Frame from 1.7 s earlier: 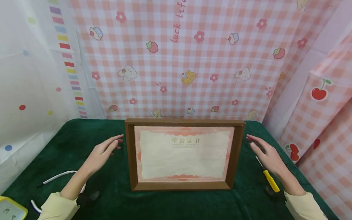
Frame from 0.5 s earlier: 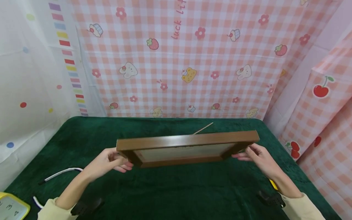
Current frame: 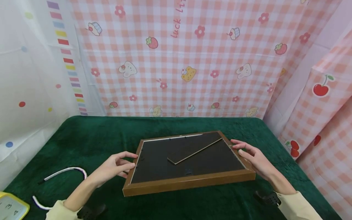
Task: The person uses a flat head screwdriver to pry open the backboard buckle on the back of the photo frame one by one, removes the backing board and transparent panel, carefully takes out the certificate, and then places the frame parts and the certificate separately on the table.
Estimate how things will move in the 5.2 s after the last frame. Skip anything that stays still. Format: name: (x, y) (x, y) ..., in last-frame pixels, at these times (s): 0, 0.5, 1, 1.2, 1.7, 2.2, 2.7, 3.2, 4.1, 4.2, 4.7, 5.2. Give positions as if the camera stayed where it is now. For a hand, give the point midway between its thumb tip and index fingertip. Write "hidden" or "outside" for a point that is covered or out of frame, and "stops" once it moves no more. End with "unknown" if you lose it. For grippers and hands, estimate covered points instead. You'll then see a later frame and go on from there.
yellow-handled flat head screwdriver: (269, 174) (269, 174) (269, 174) (269, 174) (269, 174) (269, 174) (269, 174) (269, 174) (269, 174) (269, 174) (269, 174) (257, 162)
left hand: (137, 156) (140, 158) (141, 160) (141, 165) (141, 179) (140, 175) (138, 155) (148, 147) (156, 141) (156, 144) (155, 155) (154, 155)
right hand: (232, 146) (224, 152) (223, 152) (223, 147) (215, 136) (214, 136) (223, 144) (218, 158) (219, 163) (224, 160) (262, 164) (261, 167)

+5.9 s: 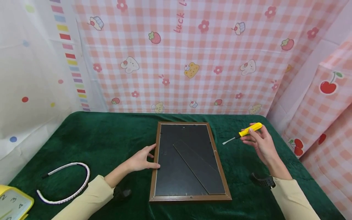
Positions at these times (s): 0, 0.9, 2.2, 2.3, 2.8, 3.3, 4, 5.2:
yellow-handled flat head screwdriver: (245, 132) (188, 124) (178, 129) (178, 129) (176, 126) (170, 122) (160, 117) (168, 116)
right hand: (246, 126) (194, 117) (183, 125) (182, 124) (178, 122) (170, 118) (158, 116) (167, 114)

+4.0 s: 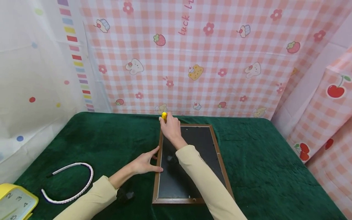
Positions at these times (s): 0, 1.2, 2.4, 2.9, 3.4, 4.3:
yellow-handled flat head screwdriver: (164, 119) (172, 118) (186, 158) (183, 163) stops
right hand: (162, 117) (170, 115) (188, 152) (187, 156) stops

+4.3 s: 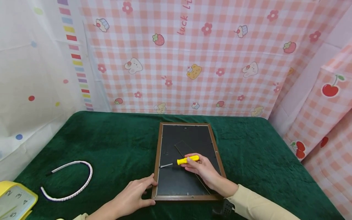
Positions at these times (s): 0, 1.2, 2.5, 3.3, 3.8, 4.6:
yellow-handled flat head screwdriver: (181, 161) (167, 154) (164, 151) (205, 146) (237, 181) (237, 192)
left hand: (158, 190) (158, 191) (158, 192) (158, 177) (157, 136) (162, 124)
right hand: (185, 155) (165, 150) (162, 147) (201, 135) (228, 168) (229, 177)

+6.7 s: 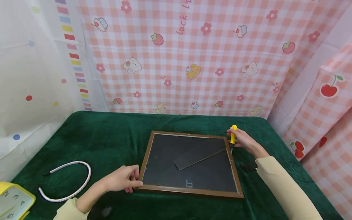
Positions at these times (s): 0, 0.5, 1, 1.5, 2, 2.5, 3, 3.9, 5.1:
yellow-handled flat head screwdriver: (233, 139) (233, 134) (217, 123) (183, 132) (170, 142) (169, 142) (168, 142) (155, 132) (160, 126)
left hand: (141, 178) (142, 180) (144, 172) (144, 173) (145, 173) (146, 169) stops
right hand: (226, 129) (226, 124) (214, 117) (186, 126) (174, 136) (172, 137) (171, 138) (152, 128) (159, 123)

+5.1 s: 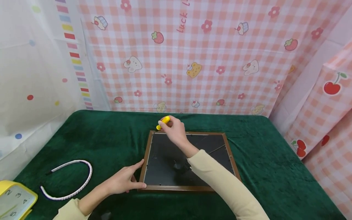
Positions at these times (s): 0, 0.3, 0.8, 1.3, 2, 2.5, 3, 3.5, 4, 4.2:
yellow-handled flat head screwdriver: (161, 125) (169, 140) (168, 159) (168, 162) (161, 154) (147, 150) (143, 147) (144, 147) (149, 149) (150, 148)
left hand: (146, 169) (145, 173) (143, 179) stops
right hand: (159, 122) (170, 134) (172, 153) (171, 156) (161, 150) (146, 145) (140, 142) (140, 142) (146, 145) (148, 144)

